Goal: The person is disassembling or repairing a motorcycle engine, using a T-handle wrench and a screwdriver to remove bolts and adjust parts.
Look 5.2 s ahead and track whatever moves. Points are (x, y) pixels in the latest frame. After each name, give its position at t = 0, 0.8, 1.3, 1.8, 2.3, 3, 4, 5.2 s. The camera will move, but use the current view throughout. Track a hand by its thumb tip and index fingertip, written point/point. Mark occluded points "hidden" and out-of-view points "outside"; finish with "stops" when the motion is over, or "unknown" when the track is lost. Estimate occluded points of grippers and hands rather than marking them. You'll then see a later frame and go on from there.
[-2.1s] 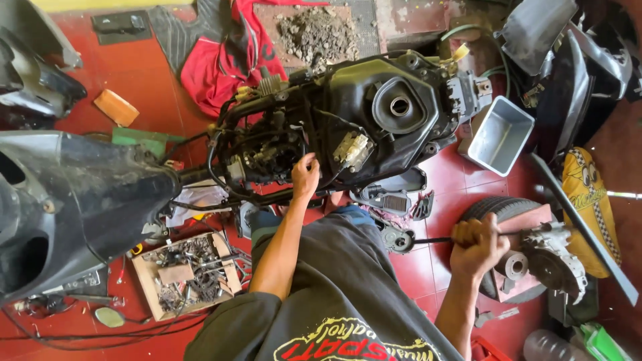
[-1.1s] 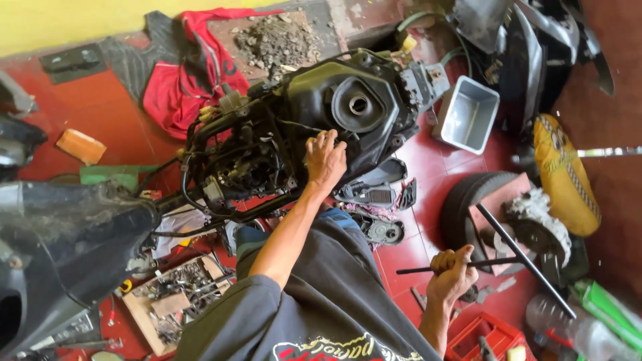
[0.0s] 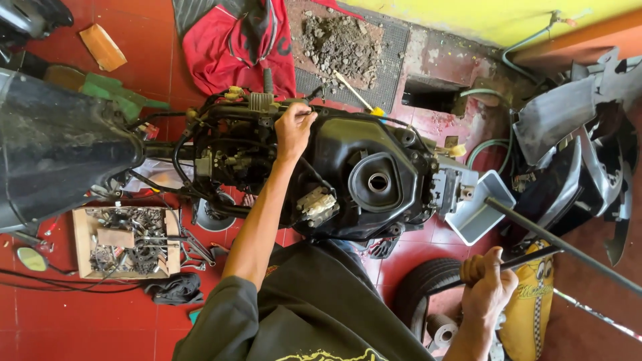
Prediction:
black T-handle wrench: (517, 262) (528, 246) (509, 238) (508, 234) (501, 222) (485, 208) (487, 221) (267, 125)
left hand: (315, 114)/(310, 110) (320, 102)/(317, 105) (321, 106)/(315, 110) (317, 104)/(315, 109) (320, 107)/(315, 114) (326, 106)/(320, 106) (325, 114)/(328, 112) (295, 117)/(304, 128)
right hand: (498, 248)/(485, 284) (509, 234)/(500, 266) (489, 226)/(482, 262) (493, 223)/(479, 257) (485, 213)/(474, 244) (467, 204)/(468, 238) (465, 218)/(464, 254) (285, 169)/(282, 155)

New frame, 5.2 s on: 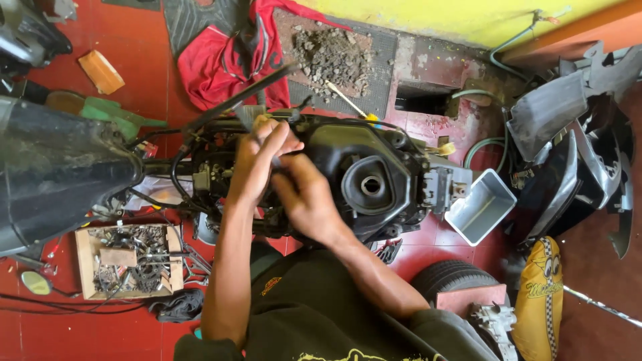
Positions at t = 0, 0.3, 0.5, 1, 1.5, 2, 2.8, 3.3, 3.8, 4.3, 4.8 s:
black T-handle wrench: (256, 135) (241, 203) (246, 206) (248, 204) (262, 182) (279, 179) (280, 184) (277, 193) (273, 198) (260, 219) (255, 231)
left hand: (283, 126)/(293, 137) (229, 148)/(243, 154) (241, 164)/(252, 165) (244, 170)/(255, 168) (269, 153)/(273, 143) (294, 171)/(293, 152) (285, 171)/(295, 147) (280, 178)/(291, 152) (275, 184)/(284, 159) (259, 205)/(266, 180) (252, 216)/(257, 190)
right hand: (275, 177)/(272, 163) (333, 119)/(338, 114) (318, 128)/(339, 124) (324, 130)/(342, 127) (331, 122)/(338, 107) (295, 171)/(297, 167) (319, 117)/(316, 113) (320, 118)/(326, 114) (308, 112)/(323, 114) (319, 121)/(333, 123) (324, 129)/(332, 118)

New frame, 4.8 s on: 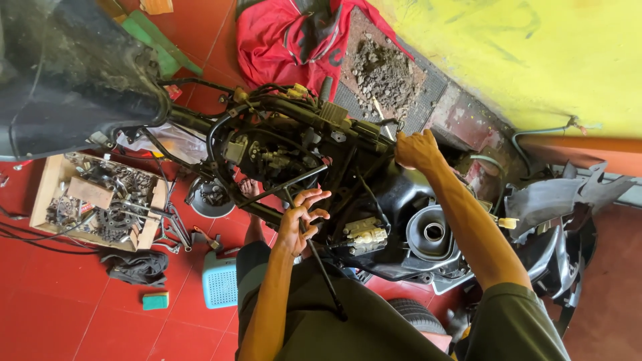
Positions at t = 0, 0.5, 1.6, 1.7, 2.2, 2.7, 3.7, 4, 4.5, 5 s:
black T-handle wrench: (305, 234) (301, 236) (299, 236) (298, 235) (297, 238) (320, 225) (342, 209) (339, 214) (336, 224) (338, 226)
left hand: (308, 217)/(319, 192) (303, 220)/(313, 196) (300, 218)/(307, 194) (300, 218)/(307, 195) (298, 219)/(304, 197) (326, 213)/(337, 179) (353, 200)/(363, 182) (347, 205)/(361, 185) (343, 212)/(357, 188) (343, 216)/(356, 192)
right hand: (396, 155)/(405, 146) (397, 151)/(405, 141) (395, 151)/(401, 143) (396, 148)/(402, 143) (388, 140)/(405, 151) (433, 162)/(432, 163) (423, 145)/(419, 137) (410, 145)/(410, 142) (402, 141)/(405, 147) (397, 145)/(412, 150)

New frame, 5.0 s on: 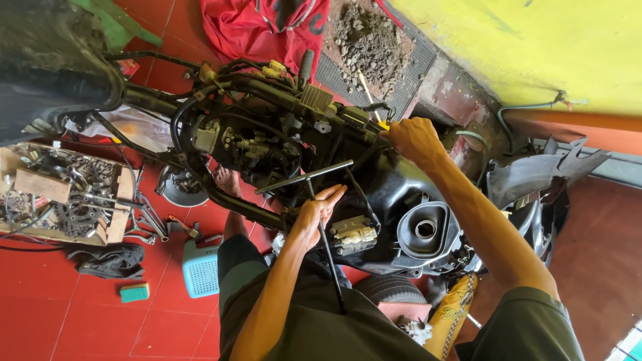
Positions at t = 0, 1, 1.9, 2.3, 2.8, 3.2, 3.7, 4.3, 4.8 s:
black T-handle wrench: (321, 227) (322, 227) (320, 233) (318, 234) (263, 287) outside outside (230, 349) (235, 340)
left hand: (326, 216)/(340, 187) (326, 214)/(339, 184) (325, 216)/(338, 186) (323, 218)/(335, 187) (270, 267)/(275, 230) outside/(139, 354) outside (216, 348)/(192, 331) (219, 341)/(197, 319)
right hand: (384, 135)/(401, 140) (390, 136)/(387, 134) (383, 136)/(397, 141) (380, 132)/(401, 144) (389, 137)/(400, 139) (391, 134)/(393, 137) (383, 139)/(394, 145) (397, 124)/(396, 137) (376, 137)/(387, 142)

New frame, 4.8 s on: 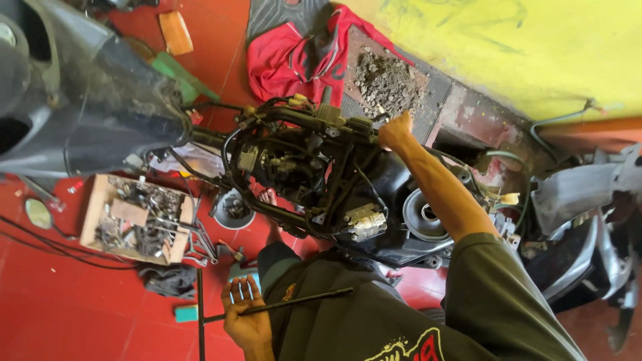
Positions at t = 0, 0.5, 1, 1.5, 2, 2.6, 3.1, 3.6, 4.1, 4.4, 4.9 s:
black T-handle wrench: (259, 308) (262, 298) (434, 200) (561, 344) (534, 306) (528, 305) (525, 315) (522, 315) (519, 308) (515, 299) (509, 277)
left hand: (246, 306)/(229, 286) (257, 292)/(243, 269) (463, 226)/(462, 180) (390, 124)/(366, 139) (386, 127)/(363, 139) (386, 130)/(372, 128) (379, 121)/(359, 125) (383, 123)/(364, 127) (375, 124)/(366, 134) (371, 141)/(370, 133) (384, 131)/(377, 141)
right hand: (381, 139)/(392, 144) (370, 137)/(401, 145) (418, 242)/(408, 256) (539, 325)/(525, 344) (507, 298)/(501, 318) (500, 300)/(492, 316) (498, 309)/(489, 327) (496, 310)/(487, 329) (492, 305)/(484, 326) (487, 297)/(481, 319) (485, 278)/(478, 298)

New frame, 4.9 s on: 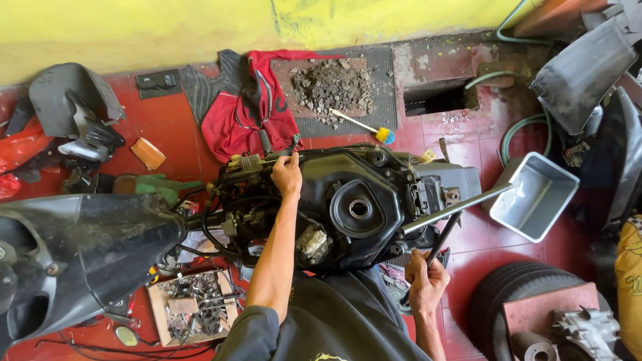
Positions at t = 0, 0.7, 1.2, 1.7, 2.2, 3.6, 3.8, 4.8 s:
black T-handle wrench: (440, 241) (446, 249) (445, 246) (435, 244) (263, 139) (240, 158) (238, 146) (232, 173)
left hand: (294, 153)/(296, 164) (298, 153)/(297, 159) (296, 151)/(296, 163) (297, 158)/(302, 152) (72, 174)/(146, 113) (206, 158)/(195, 158) (214, 158)/(193, 141) (202, 152)/(192, 149)
right hand: (417, 253)/(417, 276) (421, 261)/(421, 285) (421, 259)/(419, 280) (416, 259)/(417, 282) (261, 163)/(256, 159) (263, 162)/(262, 162) (265, 165)/(263, 163) (252, 177)/(255, 169)

